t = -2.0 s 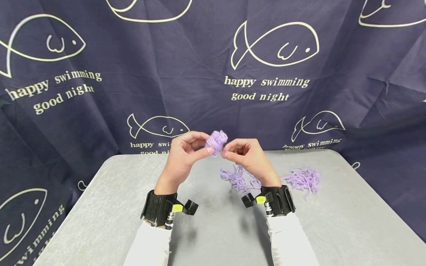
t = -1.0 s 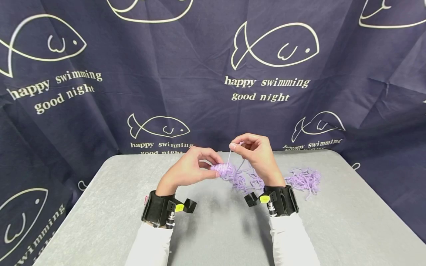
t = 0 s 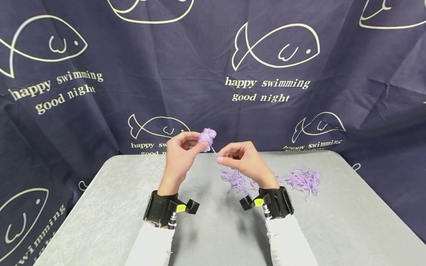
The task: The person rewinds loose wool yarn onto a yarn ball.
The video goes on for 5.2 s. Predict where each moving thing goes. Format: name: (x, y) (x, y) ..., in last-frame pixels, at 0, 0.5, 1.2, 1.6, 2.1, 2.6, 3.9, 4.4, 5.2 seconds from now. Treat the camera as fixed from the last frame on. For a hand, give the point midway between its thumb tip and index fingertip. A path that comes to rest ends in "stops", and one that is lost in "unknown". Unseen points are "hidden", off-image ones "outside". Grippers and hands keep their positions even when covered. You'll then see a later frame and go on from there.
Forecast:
purple yarn ball: (207, 138) (216, 161) (220, 153) (209, 137) (215, 158) (224, 166) (220, 172) (219, 157) (203, 135)
left hand: (202, 141) (212, 163) (212, 156) (203, 140) (211, 159) (218, 167) (216, 171) (211, 160) (197, 137)
right hand: (216, 160) (225, 150) (223, 153) (217, 161) (225, 151) (228, 149) (236, 139) (228, 146) (220, 158)

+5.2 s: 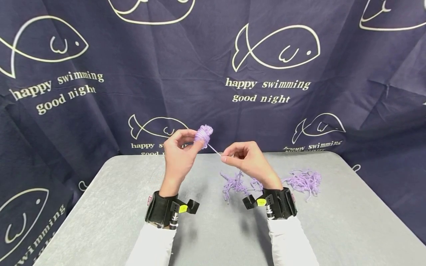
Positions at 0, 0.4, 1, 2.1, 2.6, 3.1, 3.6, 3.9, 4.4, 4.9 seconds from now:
purple yarn ball: (203, 135) (211, 153) (223, 176) (202, 132) (206, 141) (217, 161) (225, 175) (224, 161) (208, 138) (209, 145)
left hand: (197, 138) (207, 154) (218, 176) (196, 137) (201, 144) (212, 163) (219, 174) (215, 164) (202, 141) (204, 144)
right hand: (220, 159) (225, 154) (232, 143) (218, 160) (226, 152) (238, 142) (238, 140) (233, 143) (227, 148) (221, 161)

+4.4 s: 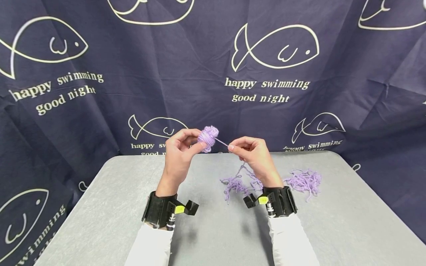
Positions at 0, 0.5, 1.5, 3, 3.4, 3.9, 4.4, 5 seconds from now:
purple yarn ball: (208, 137) (209, 144) (228, 180) (221, 169) (230, 180) (217, 140) (210, 145) (224, 178)
left hand: (201, 141) (203, 144) (219, 177) (216, 168) (223, 177) (207, 143) (203, 146) (218, 176)
right hand: (227, 148) (221, 161) (227, 153) (229, 152) (228, 152) (222, 160) (225, 158) (234, 150)

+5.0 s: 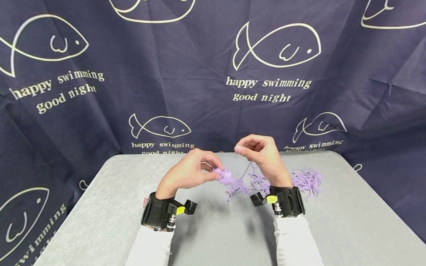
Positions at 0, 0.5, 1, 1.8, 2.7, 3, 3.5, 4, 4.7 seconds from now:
purple yarn ball: (224, 177) (232, 173) (215, 138) (217, 173) (215, 147) (206, 133) (212, 150) (221, 182) (210, 139)
left hand: (219, 176) (223, 171) (204, 140) (211, 172) (203, 147) (194, 136) (203, 150) (216, 178) (197, 141)
right hand: (235, 149) (229, 151) (225, 159) (231, 155) (222, 160) (220, 160) (226, 157) (233, 150) (222, 158)

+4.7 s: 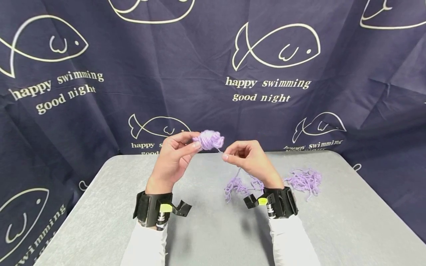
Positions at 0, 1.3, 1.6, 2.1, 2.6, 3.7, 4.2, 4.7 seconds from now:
purple yarn ball: (210, 140) (227, 188) (225, 166) (209, 134) (216, 158) (215, 142) (211, 146) (221, 180)
loose purple yarn: (242, 186) (250, 184) (246, 186) (243, 186) (247, 185) stops
left hand: (197, 142) (219, 184) (213, 165) (199, 137) (209, 159) (202, 144) (202, 147) (215, 179)
right hand: (222, 158) (231, 150) (228, 151) (219, 162) (227, 154) (223, 159) (225, 160) (229, 153)

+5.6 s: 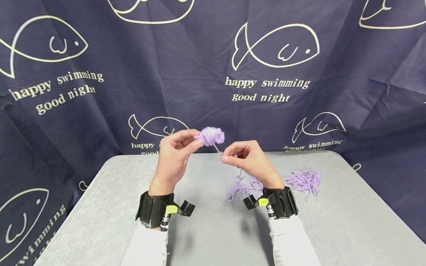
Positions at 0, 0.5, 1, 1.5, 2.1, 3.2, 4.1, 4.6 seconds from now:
purple yarn ball: (211, 136) (214, 154) (227, 187) (222, 158) (209, 129) (227, 159) (215, 133) (213, 134)
loose purple yarn: (242, 187) (244, 187) (249, 185) (243, 187) (241, 188) (255, 184) (249, 189) (246, 185)
left hand: (198, 139) (207, 154) (217, 183) (208, 159) (199, 137) (212, 164) (203, 143) (207, 138)
right hand: (220, 159) (223, 157) (227, 153) (223, 154) (217, 160) (238, 142) (220, 153) (218, 154)

